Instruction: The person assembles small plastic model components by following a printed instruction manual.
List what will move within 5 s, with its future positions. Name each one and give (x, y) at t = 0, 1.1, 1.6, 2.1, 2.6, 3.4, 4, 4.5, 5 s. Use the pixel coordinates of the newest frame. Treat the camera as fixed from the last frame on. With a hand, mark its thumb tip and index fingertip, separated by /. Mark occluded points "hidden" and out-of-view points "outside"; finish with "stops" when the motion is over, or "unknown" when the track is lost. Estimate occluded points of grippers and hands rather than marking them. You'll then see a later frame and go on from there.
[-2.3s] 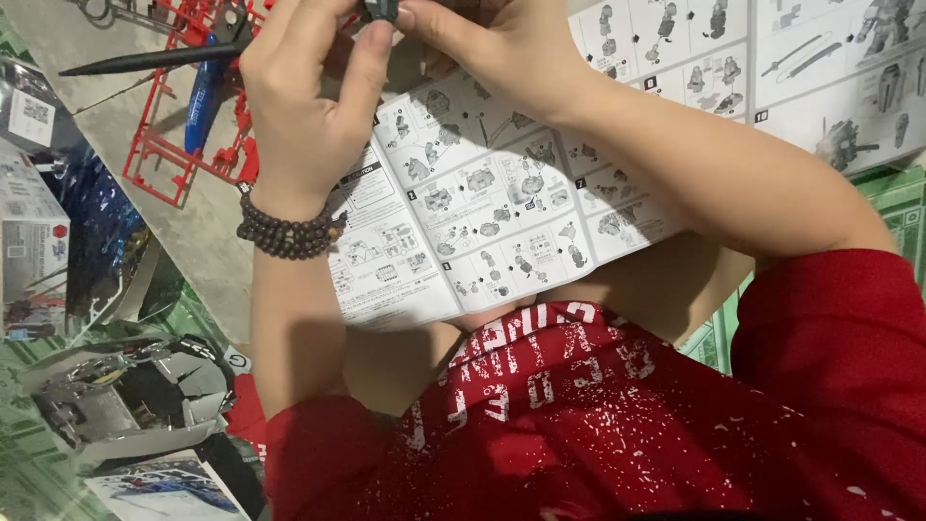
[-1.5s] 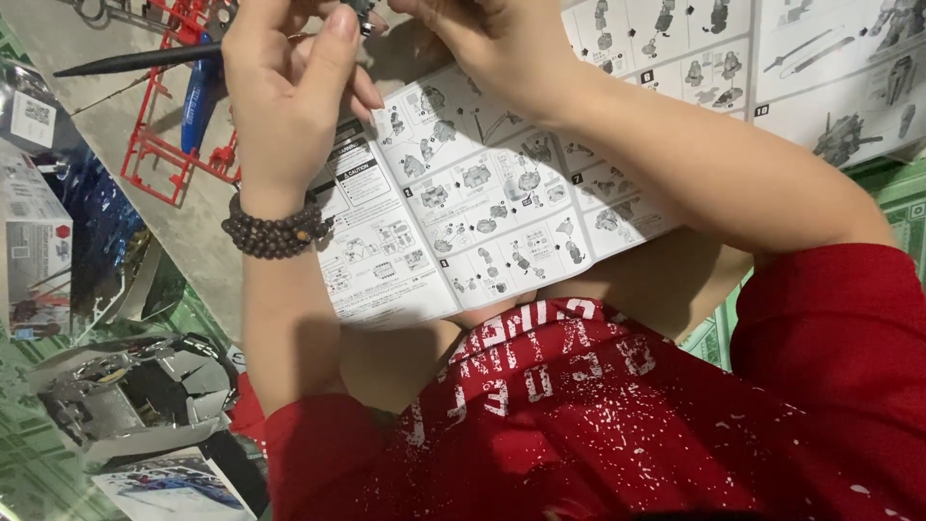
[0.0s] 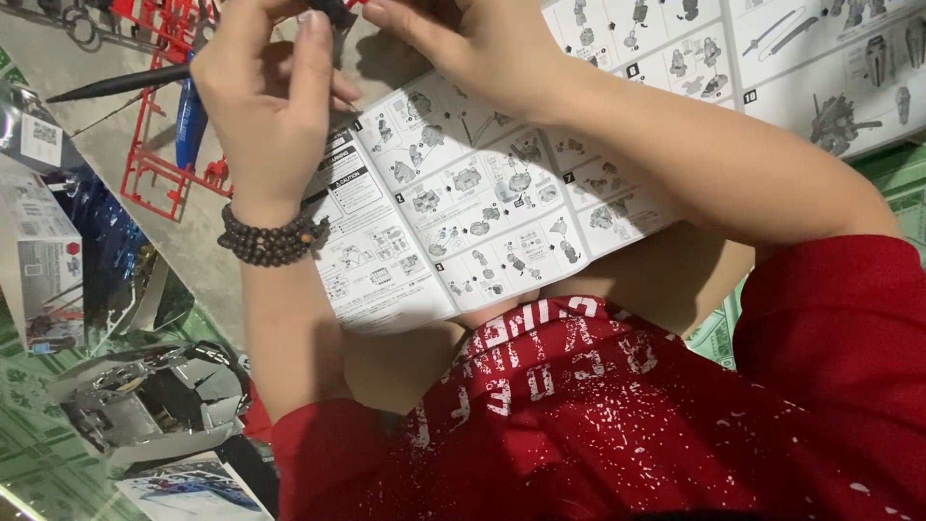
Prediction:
dark gray plastic model assembly: (334, 13) (332, 29) (347, 32) (355, 31) (340, 24) (339, 26) (361, 33) (363, 47) (371, 59)
left hand: (319, 22)/outside (311, 39)/(324, 2) (332, 41)/outside (353, 49)/(363, 10) (329, 36)/(354, 19) (311, 32)/(338, 11) (348, 43)/(357, 11) (354, 55)/(367, 42) (358, 52)/(369, 51)
right hand: (382, 15)/(376, 3) (376, 22)/(366, 16) (377, 20)/(374, 26) (386, 29)/(374, 30) (373, 30)/(365, 23) (376, 17)/(379, 59) (381, 22)/(376, 61) (381, 31)/(383, 72) (378, 37)/(380, 81)

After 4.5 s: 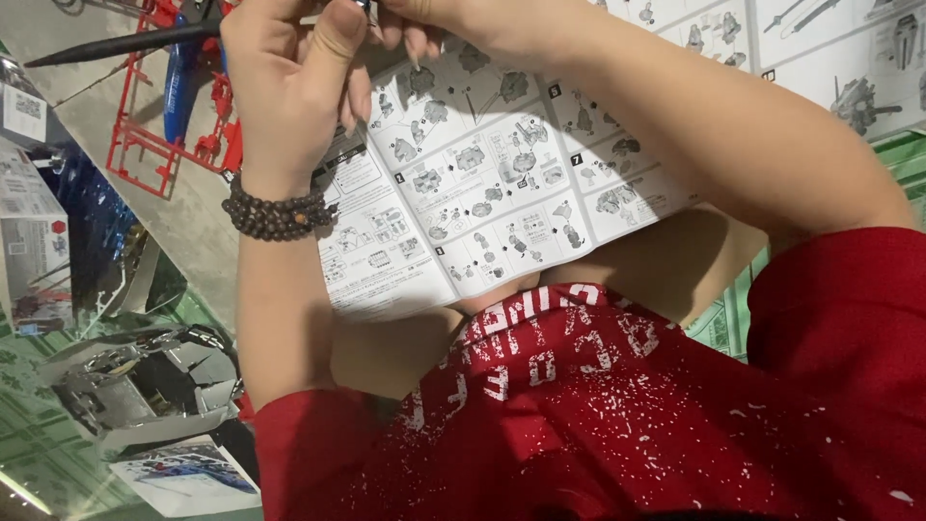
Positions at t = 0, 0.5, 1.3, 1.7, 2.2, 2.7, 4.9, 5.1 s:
dark gray plastic model assembly: (365, 6) (373, 21) outside outside outside outside hidden hidden
small red plastic cap: hidden hidden outside (378, 3) outside outside hidden hidden
left hand: (354, 13)/(368, 0) (359, 10)/(371, 11) outside (361, 7)/outside (372, 3)/outside (365, 3)/outside unknown
right hand: outside/(385, 37) outside/(382, 47) (377, 4)/outside (380, 19)/outside (384, 1)/outside outside outside outside

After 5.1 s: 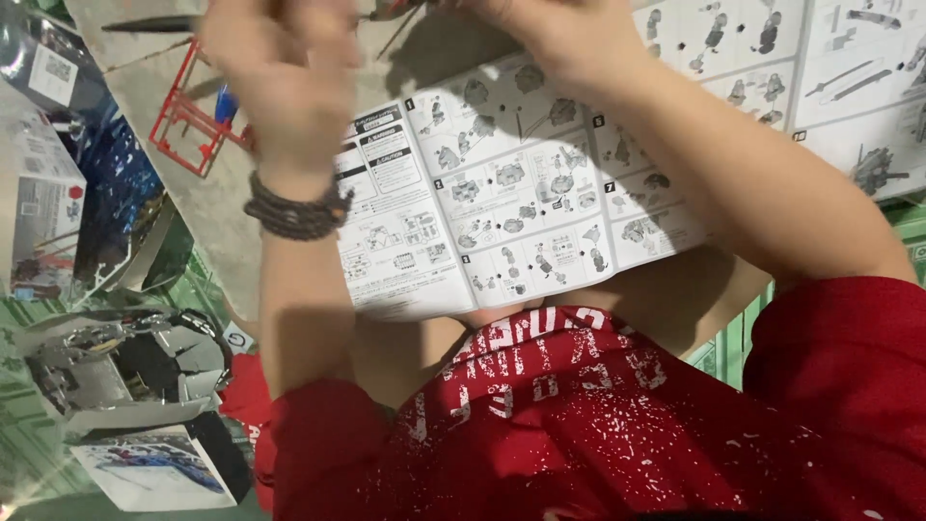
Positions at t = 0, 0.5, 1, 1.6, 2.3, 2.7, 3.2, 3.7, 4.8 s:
dark gray plastic model assembly: hidden outside (431, 6) (441, 15) (432, 20) (445, 29) (443, 35) (443, 17) (439, 33)
small red plastic cap: hidden outside (455, 6) (454, 7) (454, 7) hidden hidden hidden (456, 9)
left hand: outside (443, 22)/outside (453, 29)/outside (457, 29)/outside (446, 23)/outside (457, 31)/(453, 2) (450, 39)/(452, 2) (454, 28)/outside (433, 30)/outside
right hand: outside/(493, 5) (471, 4)/outside (471, 15)/(439, 6) (472, 15)/(477, 61) (470, 13)/(455, 21) (476, 18)/(480, 54) (479, 16)/(473, 49) (482, 13)/(440, 47) (471, 22)/(465, 8)

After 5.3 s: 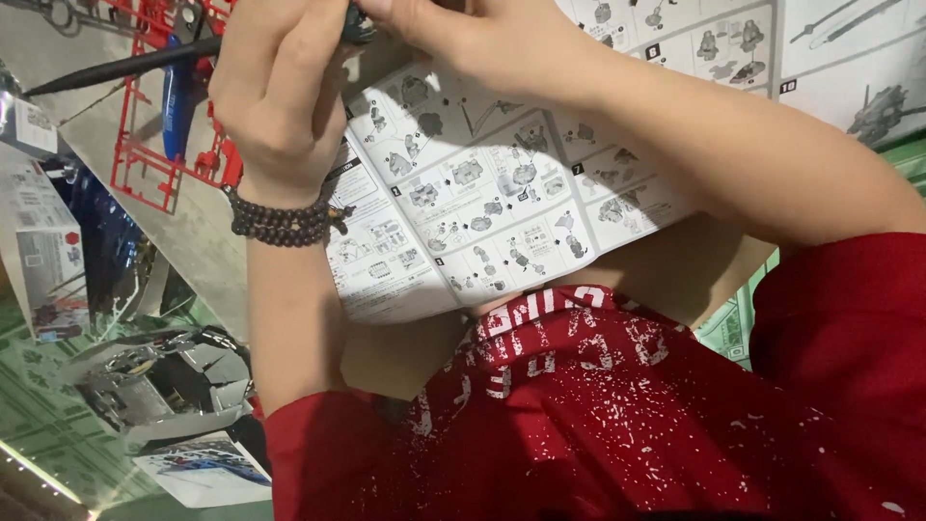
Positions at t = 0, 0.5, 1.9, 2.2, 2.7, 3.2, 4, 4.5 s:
dark gray plastic model assembly: (356, 23) (365, 22) (345, 24) (347, 21) (339, 13) outside outside outside
small red plastic cap: hidden hidden (361, 19) (366, 23) (359, 15) outside outside outside
left hand: (338, 30)/outside (328, 26)/outside (369, 47)/outside (365, 40)/outside (350, 32)/outside (345, 16)/outside (346, 7)/outside (356, 13)/outside

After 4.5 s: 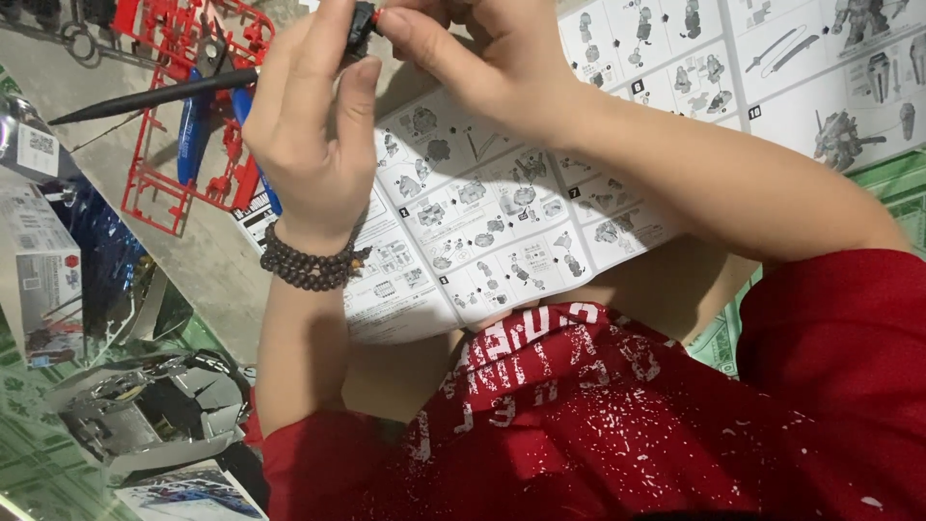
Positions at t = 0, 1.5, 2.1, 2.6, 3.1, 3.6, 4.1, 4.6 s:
dark gray plastic model assembly: (359, 29) (380, 57) (374, 48) (350, 48) (363, 72) (360, 30) hidden hidden
small red plastic cap: (376, 17) hidden hidden (365, 59) (367, 84) (383, 19) hidden hidden
small red plastic cap: hidden hidden hidden hidden hidden hidden (280, 136) (288, 100)
left hand: (375, 53)/outside (380, 66)/(371, 32) (370, 62)/(362, 28) (342, 67)/(337, 12) (356, 99)/(347, 26) (288, 80)/(287, 11) (256, 133)/(262, 120) (279, 110)/(277, 95)
right hand: (392, 30)/(385, 15) (406, 67)/(394, 44) (397, 57)/(385, 28) (385, 70)/(366, 21) (379, 92)/(362, 46) (394, 51)/(356, 0) unknown

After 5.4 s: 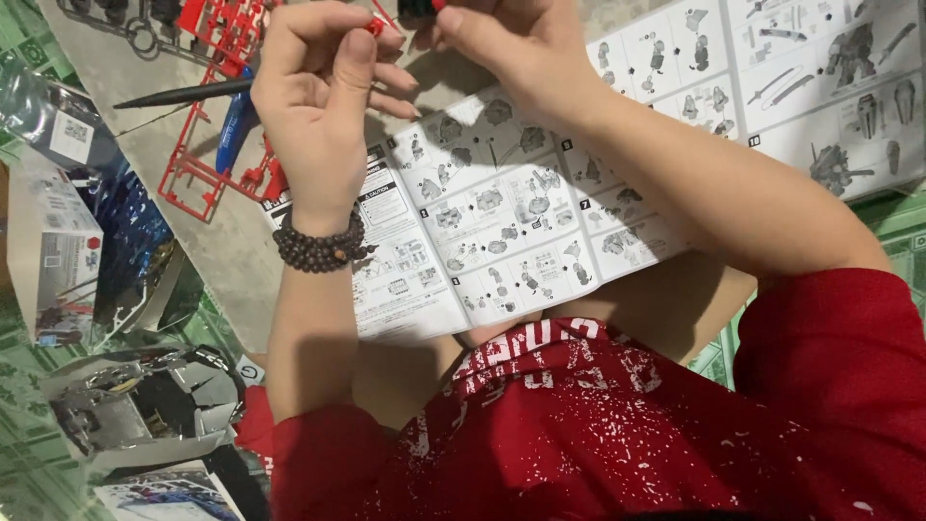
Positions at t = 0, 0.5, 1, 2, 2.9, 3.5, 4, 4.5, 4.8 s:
dark gray plastic model assembly: (417, 6) (410, 26) (411, 30) (407, 28) (412, 25) (421, 32) (430, 36) (436, 39) hidden
small red plastic cap: (438, 4) (428, 25) (429, 31) (425, 23) (426, 23) hidden hidden hidden hidden
small red plastic cap: (376, 26) (394, 31) (397, 39) (400, 44) (409, 44) (422, 45) (433, 49) (437, 49) (442, 48)
left hand: (364, 40)/(357, 19) (383, 37)/(385, 24) (396, 43)/(401, 9) (410, 48)/(391, 17) (415, 47)/(395, 20) (427, 46)/(408, 17) (434, 48)/(420, 21) (434, 47)/(430, 19) (438, 45)/(438, 19)
right hand: (450, 27)/(434, 13) (438, 49)/(416, 10) (436, 58)/(410, 19) (446, 35)/(425, 42) (450, 41)/(443, 29) (444, 36)/(439, 40) (451, 39)/(441, 50) (450, 36)/(446, 66) (452, 28)/(448, 71)

